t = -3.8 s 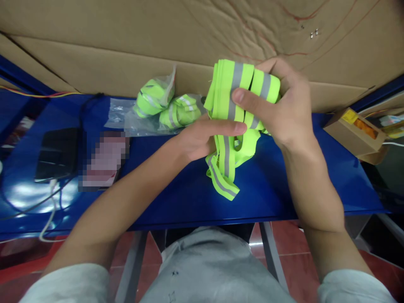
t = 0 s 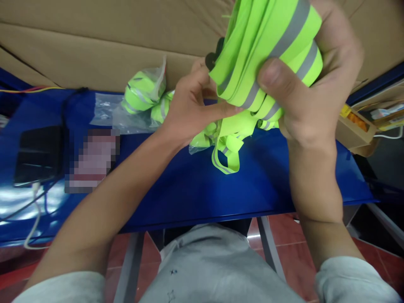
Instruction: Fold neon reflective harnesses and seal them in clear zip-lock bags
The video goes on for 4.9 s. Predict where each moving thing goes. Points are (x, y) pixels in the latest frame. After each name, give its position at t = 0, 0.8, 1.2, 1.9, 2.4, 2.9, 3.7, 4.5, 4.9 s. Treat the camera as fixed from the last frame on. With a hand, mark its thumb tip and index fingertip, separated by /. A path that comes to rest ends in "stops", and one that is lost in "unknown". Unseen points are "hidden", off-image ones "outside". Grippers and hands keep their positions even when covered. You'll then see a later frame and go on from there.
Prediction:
neon reflective harness: (262, 72) (234, 116) (213, 177) (213, 159) (216, 156) (235, 138) (200, 139) (205, 153) (214, 152)
left hand: (243, 115)/(232, 86) (257, 133)/(263, 140) (229, 176)/(228, 172) (224, 173)/(227, 153) (221, 165)/(225, 161) (236, 186)/(230, 190) (213, 151)/(219, 143) unknown
right hand: (258, 74)/(266, 22) (233, 85)/(242, 61) (215, 155)/(203, 145) (213, 169)/(211, 140) (211, 167)/(220, 140) (228, 147)/(242, 127) (220, 164)/(203, 157) (217, 166)/(202, 155) (215, 168)/(221, 125)

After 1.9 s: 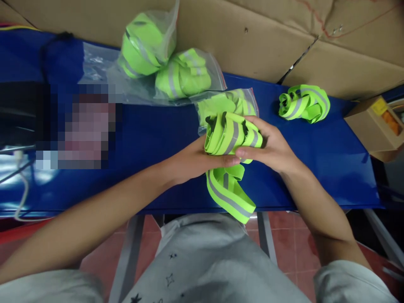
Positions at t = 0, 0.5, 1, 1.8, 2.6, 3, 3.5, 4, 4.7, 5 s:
neon reflective harness: (231, 147) (238, 144) (267, 124) (222, 120) (224, 139) (237, 139) (243, 144) (243, 143) (240, 142) (239, 144)
left hand: (247, 166)/(247, 142) (246, 156)/(246, 152) (256, 182)/(246, 184) (241, 138)/(244, 128) unknown
right hand: (232, 159)/(231, 123) (230, 157)/(248, 125) (258, 135)/(286, 110) (238, 154)/(222, 143) (234, 156)/(222, 142) (238, 160)/(250, 105) (233, 156)/(243, 126) (233, 153)/(243, 128) (231, 150)/(242, 124) (230, 158)/(238, 132)

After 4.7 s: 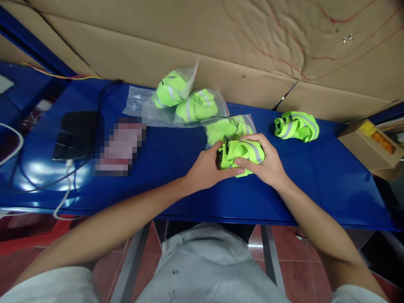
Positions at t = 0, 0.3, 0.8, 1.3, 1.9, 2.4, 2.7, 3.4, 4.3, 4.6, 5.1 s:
neon reflective harness: (240, 156) (239, 157) (255, 149) (231, 164) (231, 160) (281, 126) (266, 137) (270, 135) (264, 151) (260, 159) (254, 160)
clear zip-lock bag: (145, 105) (145, 105) (145, 105) (145, 101) (172, 117) (228, 149) (212, 157) (209, 168) (205, 177) (218, 174) (207, 177)
bagged neon harness: (172, 88) (172, 88) (172, 88) (172, 88) (172, 81) (172, 103) stops
bagged neon harness: (198, 106) (198, 106) (198, 106) (198, 106) (200, 102) (207, 116) stops
left hand: (246, 172)/(226, 156) (245, 176)/(231, 158) (241, 158)/(231, 150) (165, 119)/(165, 116) (173, 102)/(172, 104) (225, 171)/(221, 167) (241, 185)/(244, 151) (239, 192)/(247, 154) (229, 183)/(235, 187) (233, 173)/(238, 173) (244, 194)/(243, 145)
right hand: (233, 162)/(241, 142) (231, 169)/(238, 147) (251, 154)/(260, 136) (223, 171)/(230, 151) (223, 164)/(231, 147) (282, 118)/(278, 116) (265, 132)/(267, 128) (271, 131)/(275, 124) (262, 151)/(266, 136) (261, 155)/(258, 146) (244, 162)/(251, 150)

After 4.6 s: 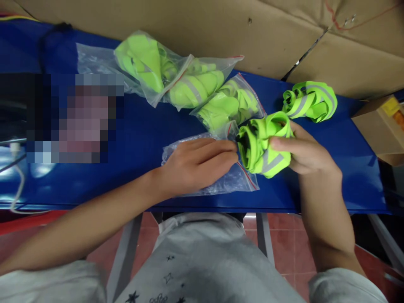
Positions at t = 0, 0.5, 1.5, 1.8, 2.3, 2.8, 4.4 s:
neon reflective harness: (264, 145) (256, 145) (249, 156) (244, 154) (241, 155) (236, 156) (232, 165)
clear zip-lock bag: (210, 164) (195, 167) (191, 176) (189, 164) (196, 162) (186, 161) (177, 175)
left hand: (229, 162)/(235, 162) (242, 184)/(244, 126) (246, 188)/(235, 128) (237, 188)/(239, 123) (241, 190)/(242, 116) (224, 173)/(248, 129) (240, 191)/(247, 134)
right hand: (267, 140)/(262, 127) (243, 147)/(252, 132) (233, 172)/(240, 139) (227, 159)/(236, 131) (239, 151)/(239, 129) (230, 149)/(235, 140) (228, 147)/(232, 140)

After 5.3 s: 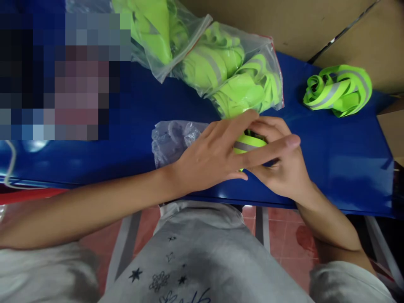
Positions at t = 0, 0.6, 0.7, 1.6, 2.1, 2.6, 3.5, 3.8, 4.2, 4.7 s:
neon reflective harness: (245, 150) (241, 148) (238, 148) (235, 151) (256, 130) (247, 166) (220, 175) (213, 192) (211, 190) (221, 168)
clear zip-lock bag: (197, 150) (195, 142) (193, 140) (190, 139) (235, 124) (256, 159) (225, 165) (220, 185) (219, 180) (224, 160)
left hand: (245, 169)/(286, 142) (246, 169)/(285, 119) (240, 165)/(282, 130) (239, 166)/(247, 127) (282, 161)/(292, 64) (283, 207)/(321, 114) (257, 155)/(264, 120) (254, 184)/(257, 145) (263, 167)/(256, 168) (249, 112)/(250, 128)
right hand: (242, 157)/(242, 126) (246, 172)/(239, 151) (245, 170)/(237, 156) (239, 176)/(234, 174) (293, 175)/(280, 124) (263, 181)/(249, 177) (274, 138)/(275, 138) (237, 163)/(238, 149) (263, 142)/(251, 142) (247, 146)/(269, 152)

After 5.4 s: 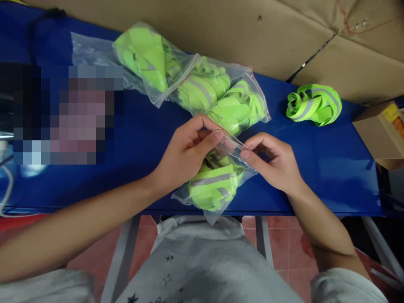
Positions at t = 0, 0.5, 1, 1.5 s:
left hand: (231, 132)/(222, 138) (239, 143)/(232, 144) (240, 148)/(232, 147) (236, 141)/(228, 144)

